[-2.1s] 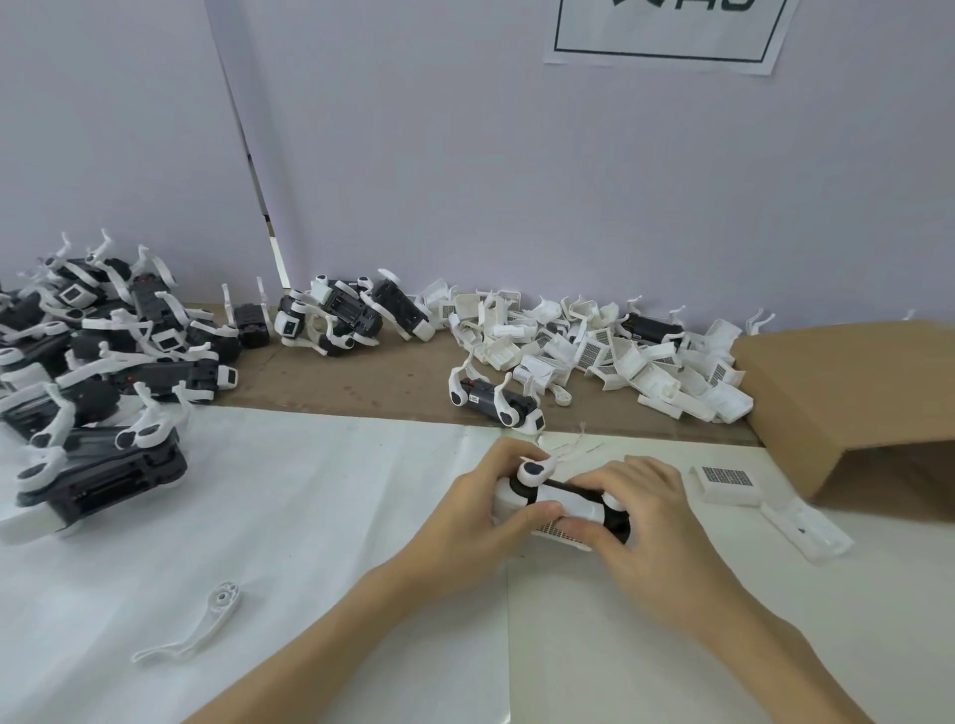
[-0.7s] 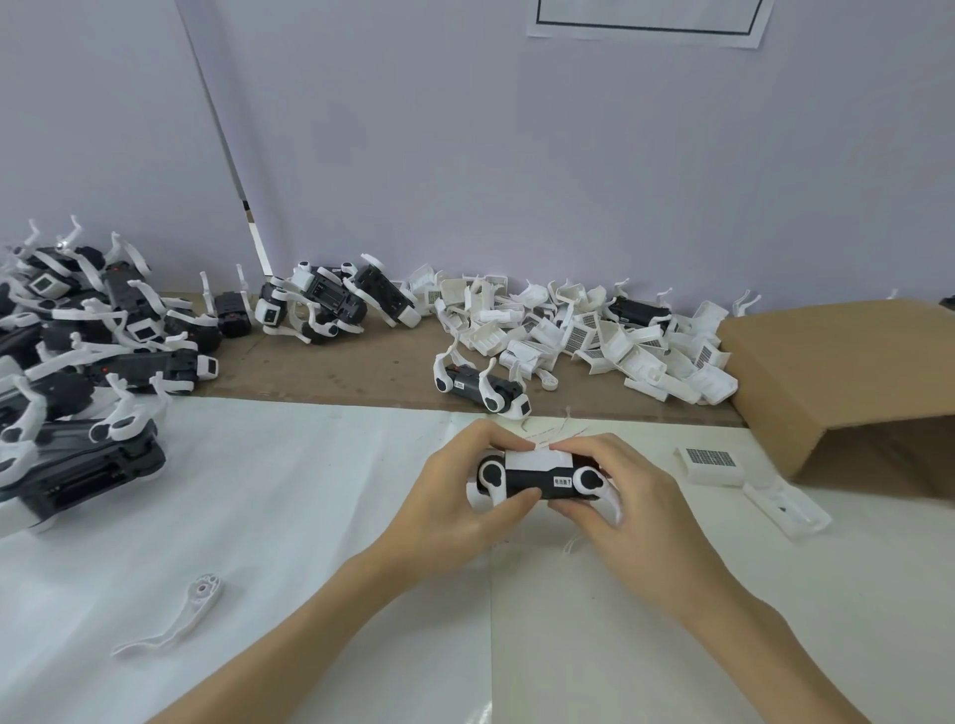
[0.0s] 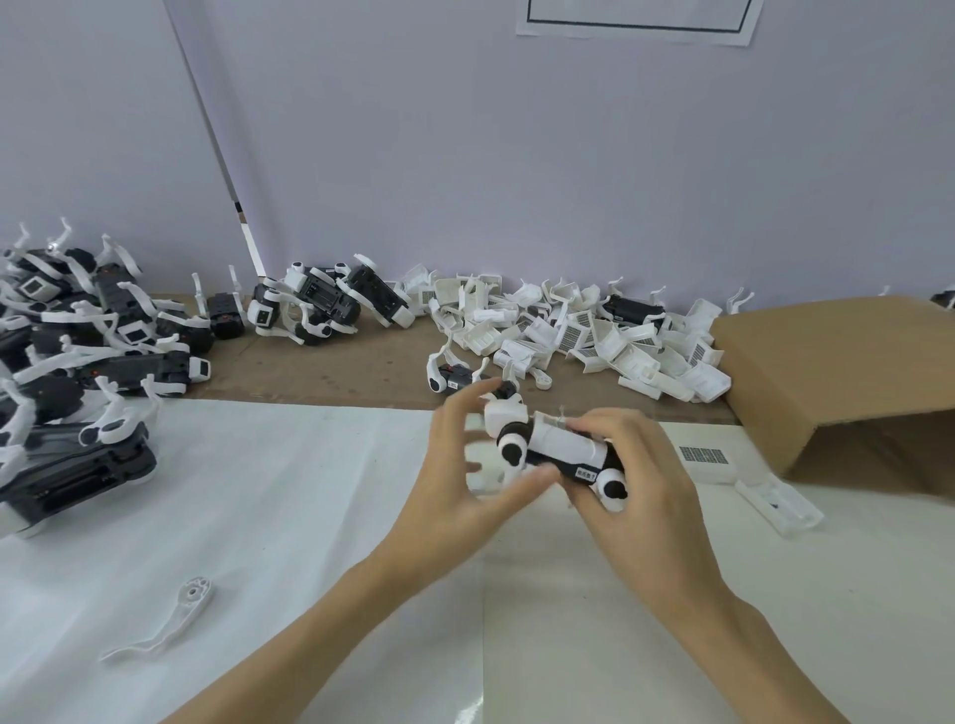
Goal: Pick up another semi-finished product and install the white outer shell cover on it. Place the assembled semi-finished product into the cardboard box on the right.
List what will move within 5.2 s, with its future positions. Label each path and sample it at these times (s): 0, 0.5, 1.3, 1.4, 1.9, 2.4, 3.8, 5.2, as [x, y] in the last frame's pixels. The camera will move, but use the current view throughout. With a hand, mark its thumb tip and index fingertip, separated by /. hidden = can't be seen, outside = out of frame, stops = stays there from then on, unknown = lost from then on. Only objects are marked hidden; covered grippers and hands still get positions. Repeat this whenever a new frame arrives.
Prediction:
black and white robot dog toy: [555, 451] [542, 466] [550, 482] [539, 471] [536, 456] [522, 440] [801, 295] [801, 295]
black and white robot dog toy: [460, 378] [460, 378] [460, 378] [460, 378] [460, 378] [460, 378] [514, 443] [545, 453]
left hand: [550, 476]/[518, 400] [532, 476]/[524, 416] [534, 477]/[524, 437] [532, 468]/[514, 437] [499, 410]/[506, 436] [439, 389]/[483, 409] [478, 414]/[470, 395] [495, 423]/[513, 443]
right hand: [559, 470]/[572, 432] [537, 496]/[552, 442] [564, 457]/[538, 452] [556, 457]/[532, 447] [537, 487]/[531, 437] [555, 447]/[546, 443] [562, 443]/[543, 463] [578, 445]/[571, 415]

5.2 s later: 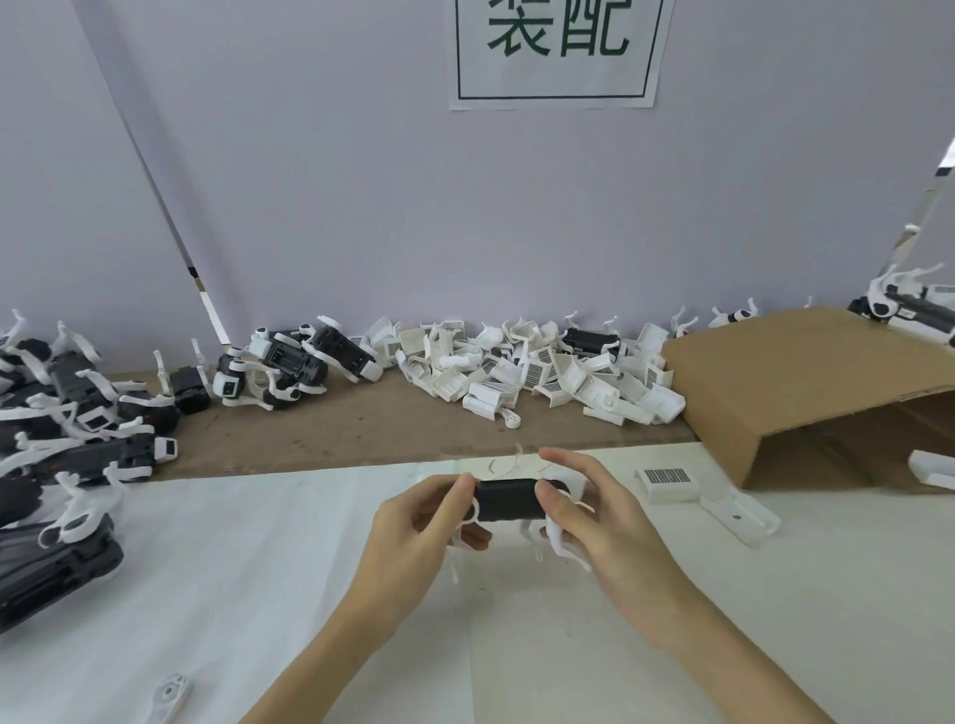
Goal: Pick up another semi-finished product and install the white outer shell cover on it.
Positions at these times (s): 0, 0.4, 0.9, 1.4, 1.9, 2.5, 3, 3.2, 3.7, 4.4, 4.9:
black and white robot dog toy: [510, 499] [499, 480] [526, 481] [506, 488] [516, 492] [500, 492] [461, 473] [463, 474] [496, 500] [504, 521] [507, 530]
white shell cover with grille: hidden hidden hidden hidden hidden hidden hidden [493, 398] [556, 447] [521, 515] [514, 525]
left hand: [463, 473]/[484, 490] [487, 509]/[493, 476] [517, 521]/[497, 434] [508, 475]/[514, 465] [518, 501]/[503, 453] [492, 530]/[468, 448] [448, 489]/[415, 439] [450, 488]/[429, 452] [463, 525]/[469, 478] [479, 542]/[481, 471] [486, 555]/[508, 489]
right hand: [541, 486]/[534, 456] [568, 448]/[541, 450] [532, 510]/[542, 463] [529, 518]/[524, 474] [531, 509]/[514, 477] [524, 519]/[526, 451] [478, 390]/[468, 388] [488, 398]/[473, 390] [543, 448]/[542, 421] [489, 546]/[501, 493] [514, 558]/[498, 494]

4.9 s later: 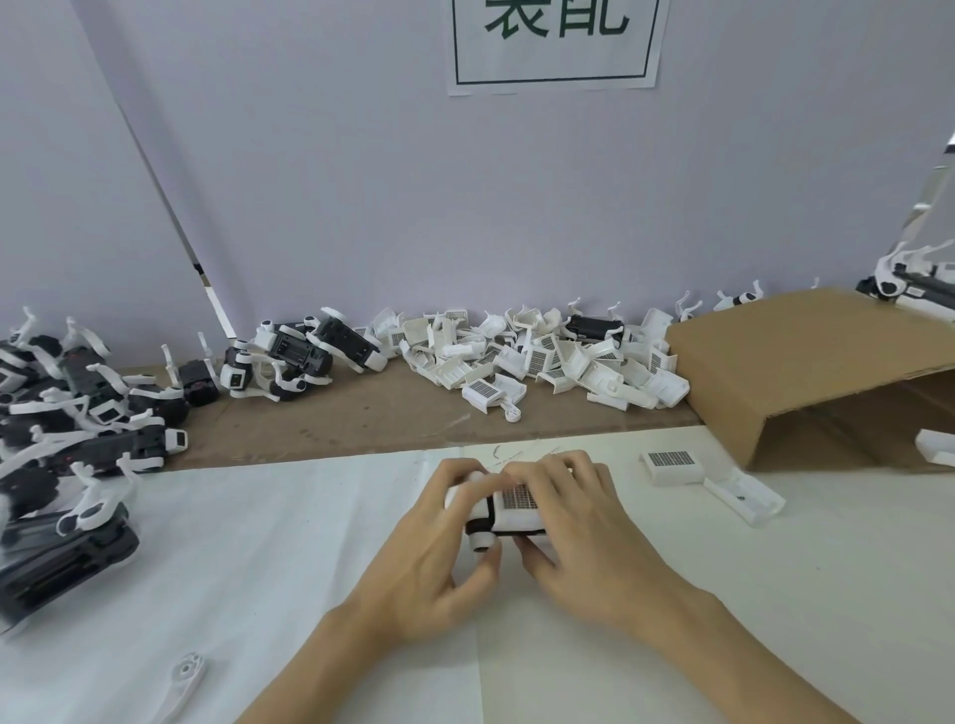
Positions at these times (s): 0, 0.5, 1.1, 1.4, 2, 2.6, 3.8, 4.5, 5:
black and white robot dog toy: [510, 512] [511, 504] [515, 503] [513, 510] [506, 507] [511, 478] [511, 484] [513, 489] [746, 239]
white shell cover with grille: [518, 508] [523, 499] [518, 510] [515, 517] [507, 496] [523, 468] [514, 483] [519, 477] hidden
left hand: [491, 537]/[511, 472] [482, 529]/[508, 480] [502, 516]/[495, 452] [491, 511]/[503, 477] [504, 518]/[493, 476] [508, 496]/[472, 429] [499, 518]/[487, 442] [498, 480]/[495, 466] [440, 458]/[471, 470]
right hand: [519, 539]/[502, 478] [525, 502]/[500, 466] [517, 522]/[518, 485] [516, 521]/[514, 489] [545, 478]/[514, 467] [530, 501]/[519, 453] [527, 526]/[525, 456] [549, 477]/[527, 465] [746, 292]/[685, 293]

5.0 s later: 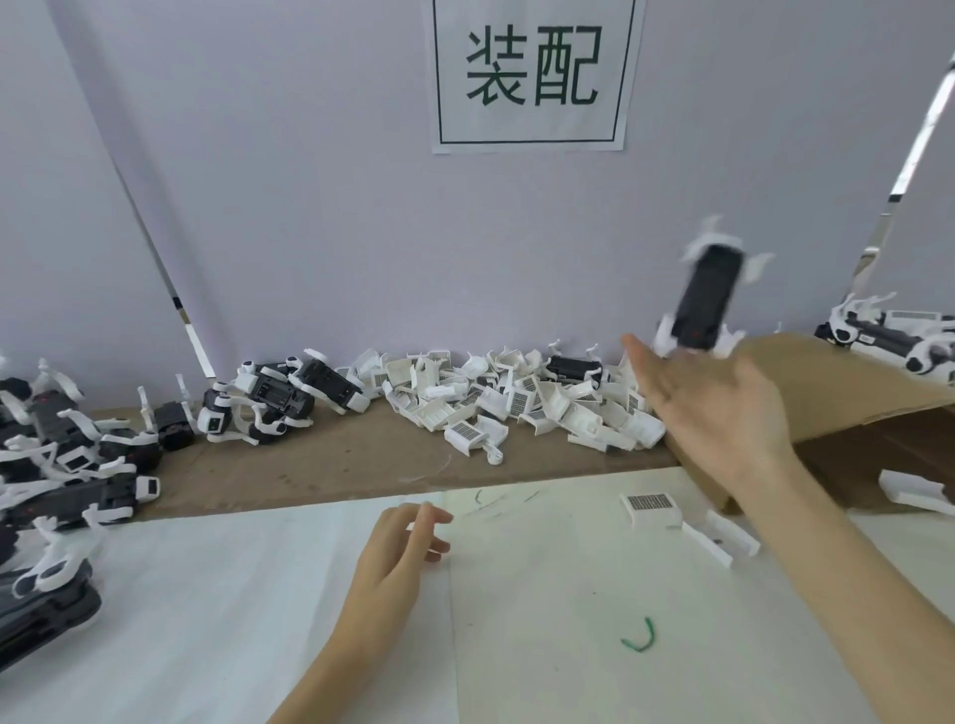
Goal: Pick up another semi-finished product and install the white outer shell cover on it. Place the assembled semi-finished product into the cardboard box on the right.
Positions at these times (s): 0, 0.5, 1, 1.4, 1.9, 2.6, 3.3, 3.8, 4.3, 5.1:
black and white robot dog toy: [709, 296] [747, 331] hidden hidden hidden hidden hidden hidden hidden hidden
black and white robot dog toy: [331, 384] [331, 384] [341, 386] [359, 430] [508, 561] [494, 541] [500, 543] [503, 544] [505, 543] [512, 552]
left hand: [422, 509]/[453, 520] [439, 509]/[440, 519] [321, 398]/[334, 363] [292, 461]/[333, 413] [487, 600]/[485, 542] [457, 556]/[453, 514] [438, 520]/[460, 529] [486, 589]/[477, 521] [484, 594]/[474, 500] [440, 535]/[470, 512]
right hand: [711, 344]/[656, 343] [543, 434]/[506, 452] [510, 417]/[479, 436] [538, 453]/[507, 472] [566, 492]/[534, 514] [526, 545]/[526, 494] [523, 546]/[527, 494] [517, 535]/[520, 522] [497, 584]/[492, 542] [522, 570]/[530, 528]

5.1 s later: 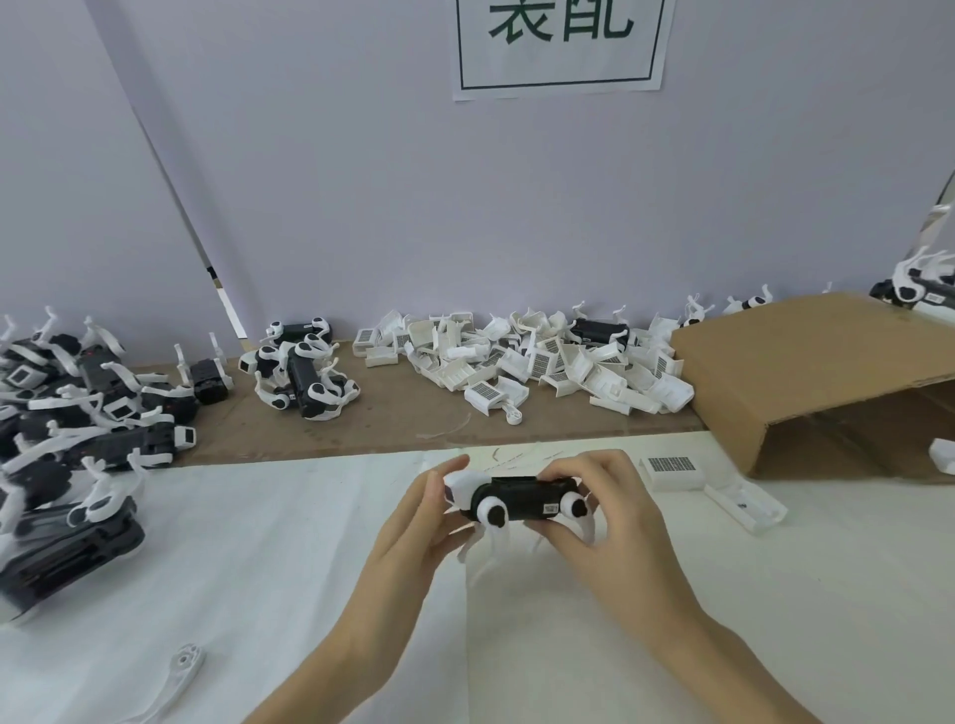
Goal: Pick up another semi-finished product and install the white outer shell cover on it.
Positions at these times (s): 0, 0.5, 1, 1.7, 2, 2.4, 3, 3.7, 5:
black and white robot dog toy: [518, 499] [498, 507] [490, 492] [525, 529] [501, 491] [452, 487] [465, 500] [474, 516] [482, 535]
white shell cover with grille: [485, 396] [485, 396] [485, 396] [485, 396] [485, 396] [476, 395] [545, 403] [492, 504] [487, 541]
left hand: [449, 482]/[481, 463] [467, 553]/[460, 458] [475, 528]/[439, 431] [543, 568]/[508, 496] [492, 515]/[463, 448] [434, 494]/[428, 454] [459, 518]/[453, 480] [479, 562]/[445, 452] [463, 528]/[472, 507]
right hand: [533, 522]/[541, 481] [526, 547]/[528, 454] [523, 528]/[520, 450] [534, 545]/[500, 480] [521, 521]/[521, 463] [486, 390]/[471, 393] [516, 425]/[531, 385] [468, 527]/[470, 473] [492, 525]/[492, 512]

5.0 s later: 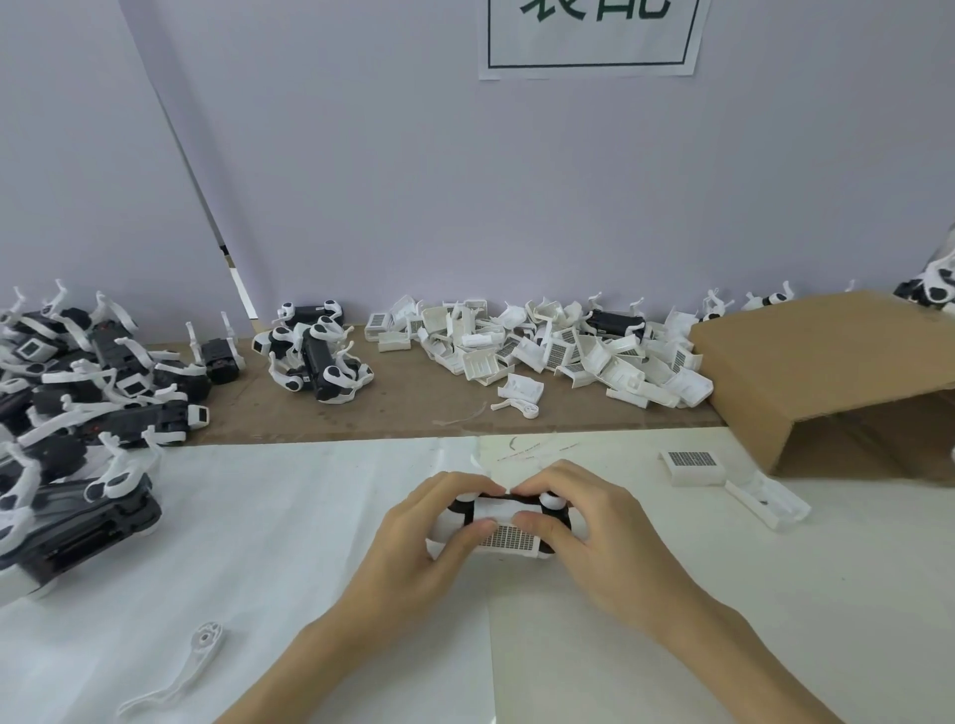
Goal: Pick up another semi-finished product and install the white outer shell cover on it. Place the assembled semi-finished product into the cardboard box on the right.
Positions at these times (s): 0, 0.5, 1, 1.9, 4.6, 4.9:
black and white robot dog toy: [507, 524] [508, 513] [485, 498] [516, 480] hidden hidden
black and white robot dog toy: [615, 322] [615, 322] [615, 322] [615, 322] hidden [821, 272]
white shell cover with grille: [507, 530] [511, 510] [486, 489] [533, 470] hidden hidden
left hand: [487, 516]/[497, 495] [517, 555]/[508, 473] [487, 516]/[476, 472] [467, 459]/[485, 447] unknown
right hand: [517, 514]/[516, 501] [535, 472]/[529, 474] [511, 525]/[502, 464] [538, 503]/[526, 442] unknown

